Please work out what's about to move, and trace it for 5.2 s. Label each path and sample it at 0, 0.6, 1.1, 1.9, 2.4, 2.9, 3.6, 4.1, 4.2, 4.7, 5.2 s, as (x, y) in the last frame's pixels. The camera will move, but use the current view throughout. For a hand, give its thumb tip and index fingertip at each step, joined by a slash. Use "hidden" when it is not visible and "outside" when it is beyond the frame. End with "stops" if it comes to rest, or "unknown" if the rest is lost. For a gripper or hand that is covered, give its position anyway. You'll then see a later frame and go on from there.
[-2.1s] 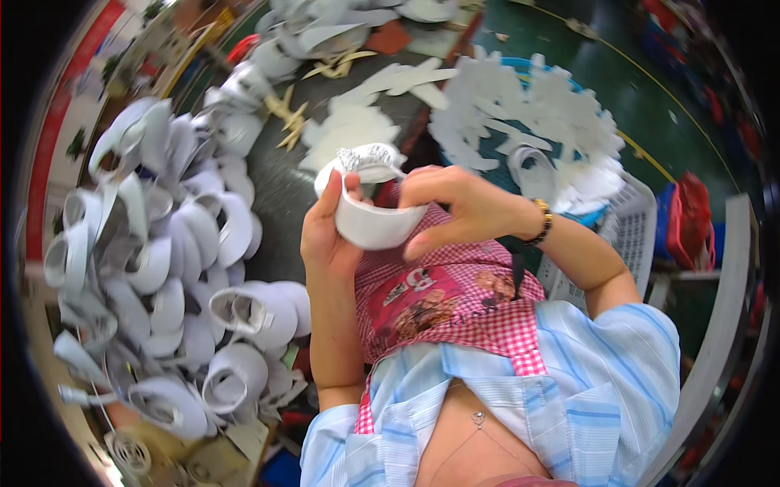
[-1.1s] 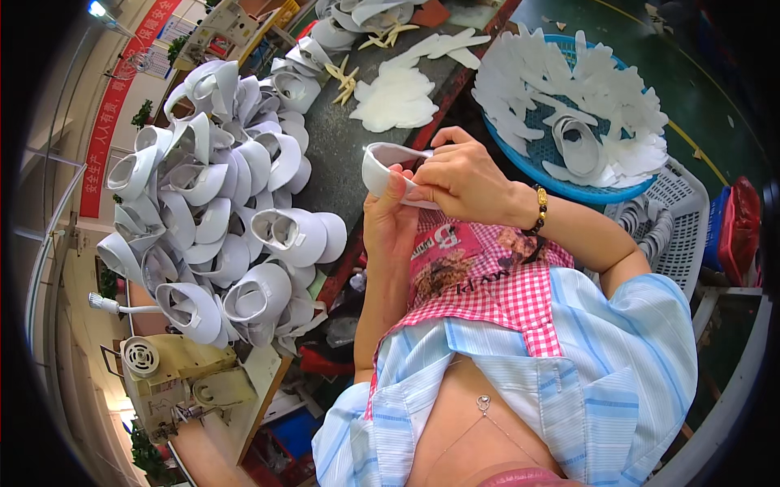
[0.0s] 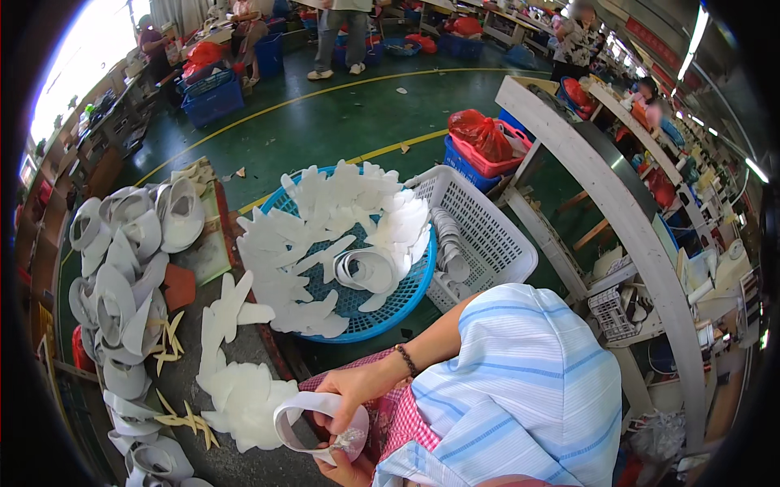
white shoe upper with rhinestone ornament: (322, 425) (331, 427) (323, 400) (361, 407) (317, 397) (316, 427) (325, 374) (383, 265) (368, 268) (358, 272) (358, 272)
left hand: (330, 448)/(314, 436) (325, 452)/(312, 433) (326, 434)/(329, 423) (333, 419)/(312, 410) (318, 427)/(316, 410) (296, 439)/(315, 420) (328, 393)/(333, 382) (380, 392)/(374, 383) (377, 394)/(371, 384) outside outside
right hand: (337, 433)/(319, 425) (338, 415)/(345, 419) (368, 418)/(354, 417) (343, 409)/(335, 406) (275, 378)/(253, 357) (372, 422)/(363, 411) (342, 370)/(347, 368) (394, 261)/(404, 259) (382, 265)/(389, 261) (330, 398)/(324, 406) outside

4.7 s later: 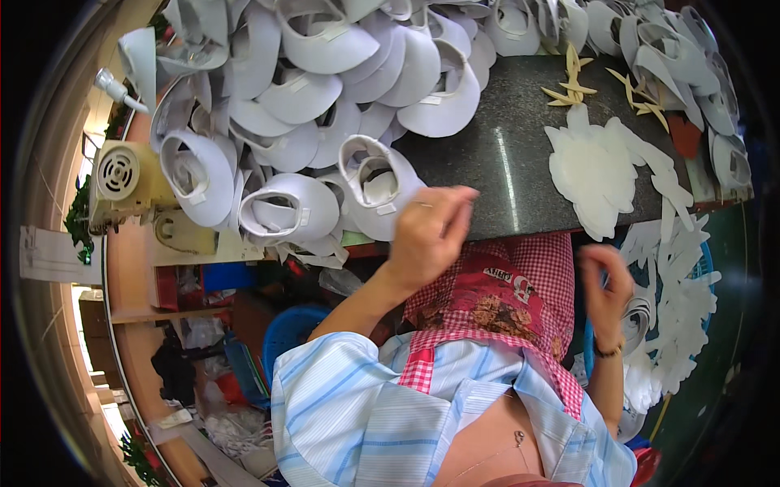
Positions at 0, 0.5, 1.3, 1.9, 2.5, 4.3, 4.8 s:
white shoe upper with rhinestones and loose lining: (380, 185) (368, 186) (315, 174) (521, 160) stops
white shoe upper with small tab: hidden (412, 213) (431, 174) (410, 166) stops
thin white curved reinforcement patch: hidden hidden hidden hidden (596, 207) (571, 176) (514, 199)
left hand: (467, 209)/(468, 194) (380, 202)/(380, 187) (275, 193)/(297, 169) (535, 197)/(528, 168) (586, 213)/(585, 203) (546, 161)/(545, 162) (494, 196)/(482, 201)
right hand: (590, 261)/(588, 251) (423, 202)/(435, 161) (455, 166)/(465, 143) (622, 233)/(625, 224) (592, 225)/(585, 225) (611, 177)/(600, 178) (543, 195)/(548, 199)

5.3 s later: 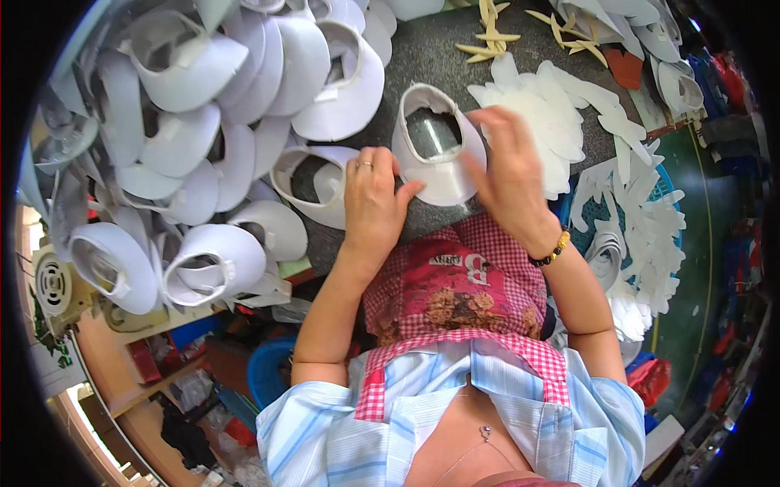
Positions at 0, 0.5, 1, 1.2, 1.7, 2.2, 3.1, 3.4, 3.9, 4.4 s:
white shoe upper with rhinestones and loose lining: (436, 144) (501, 156) (505, 186) (495, 192) (515, 202) (476, 112) (555, 46) (545, 45) (461, 95) (504, 169)
bunch of white oblong strips: (609, 116) (609, 116) (609, 116) (609, 116) (609, 116) (612, 112) (600, 130) (617, 102) (659, 124) (662, 132)
left hand: (411, 182)/(391, 167) (459, 205)/(453, 160) (454, 219)/(434, 214) (445, 214)/(455, 189) (427, 183)/(444, 149) (479, 155)/(473, 116) (559, 105)/(565, 54) (557, 91)/(554, 43) (487, 93)/(489, 47) (645, 186)/(632, 132)
right hand: (475, 151)/(493, 117) (487, 200)/(473, 182) (479, 225)/(471, 218) (499, 198)/(497, 194) (547, 215)/(561, 205) (605, 134)/(613, 115) (590, 105)/(593, 106) (617, 91)/(616, 98) (689, 120)/(678, 118) (674, 132)/(664, 125)

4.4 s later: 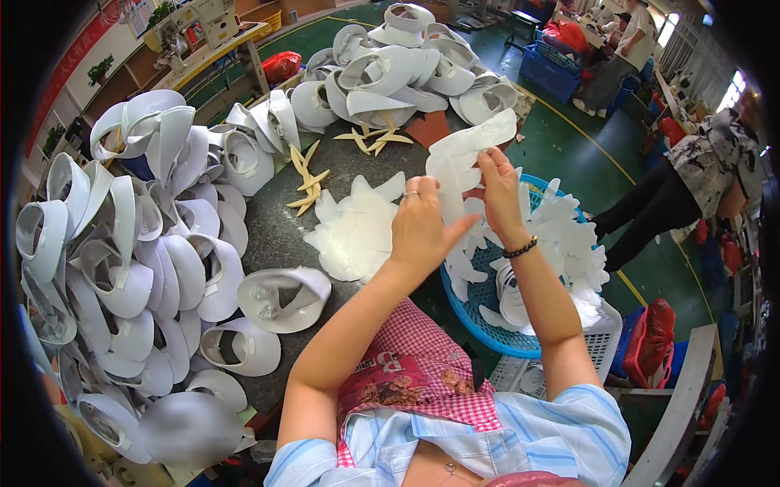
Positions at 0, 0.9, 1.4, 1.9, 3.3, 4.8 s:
white shoe upper with rhinestones and loose lining: (284, 300) (284, 300) (284, 300) (284, 300) (292, 283) (346, 321)
bunch of white oblong strips: (466, 164) (457, 173) (454, 171) (441, 173) (431, 180) (431, 180)
single white oblong strip: hidden (392, 198) (400, 227) (286, 192) (332, 245) (377, 308)
left hand: (474, 220)/(437, 187) (353, 190)/(353, 195) (395, 246)/(397, 233) (238, 200)/(251, 198) (340, 296)/(343, 256) (373, 369)/(380, 347)
right hand: (482, 154)/(471, 155) (461, 159)/(463, 162) (422, 227)/(406, 241) (446, 190)/(447, 183) (348, 269)/(356, 274) (379, 320)/(379, 286)

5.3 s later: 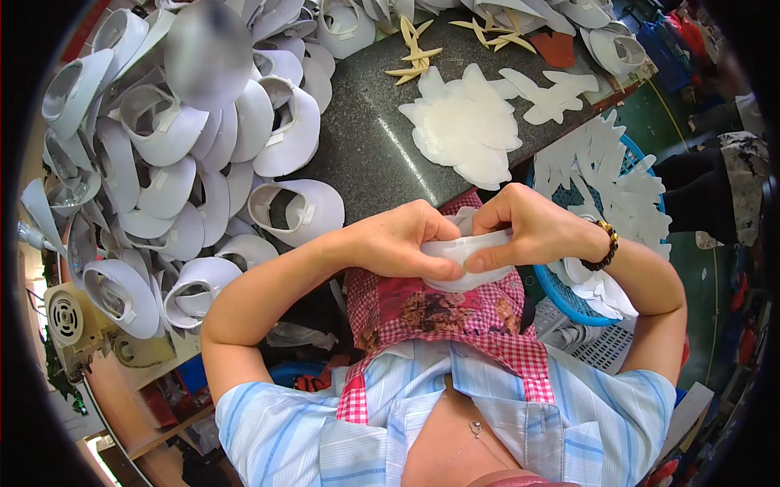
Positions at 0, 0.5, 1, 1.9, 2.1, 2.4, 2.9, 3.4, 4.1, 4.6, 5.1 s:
white shoe upper with rhinestones and loose lining: (468, 253) (471, 180) (425, 218) (371, 142) (383, 152) (362, 136) (375, 143) (377, 158) (405, 176) (406, 163) (440, 216)
left hand: (454, 282)/(452, 276) (429, 237)/(438, 222) (395, 193)/(363, 178) (334, 110)/(355, 78) (346, 110)/(347, 72) (378, 165)/(369, 141) (385, 178)/(374, 137) (398, 190)/(370, 146) (402, 210)/(399, 173) (389, 179)/(393, 147) (400, 239)/(398, 210)
right hand: (474, 273)/(487, 256) (471, 151)/(485, 141) (471, 195)/(446, 192) (454, 158)/(460, 125) (426, 132)/(405, 122) (396, 143)/(397, 113) (425, 147)/(433, 118) (424, 180)/(426, 134) (422, 176)/(406, 155) (440, 180)/(441, 169) (426, 215)/(417, 224)

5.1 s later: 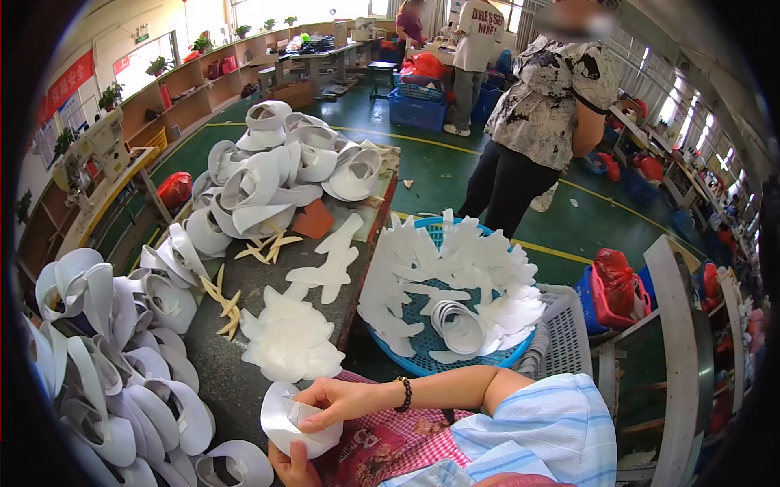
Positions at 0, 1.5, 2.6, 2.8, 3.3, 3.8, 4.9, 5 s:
white shoe upper with rhinestones and loose lining: (299, 421) (254, 396) (268, 390) (266, 401) (271, 404) stops
small yellow tapered strip: hidden (237, 313) (279, 409) (280, 421) (280, 419) hidden (283, 415) (284, 416)
left hand: (304, 442)/(291, 425) (305, 421)/(275, 399) (297, 432)/(284, 414) (299, 440)/(281, 421) (302, 439)/(279, 422) (308, 436)/(285, 422) (309, 435)/(296, 430) (310, 431)/(294, 427)
right hand: (297, 423)/(301, 429) (239, 311)/(241, 304) (291, 395)/(280, 395) (288, 406)/(282, 403) (286, 407)/(283, 403) (296, 419)/(272, 411) (312, 411)/(285, 403) (316, 409)/(286, 400)

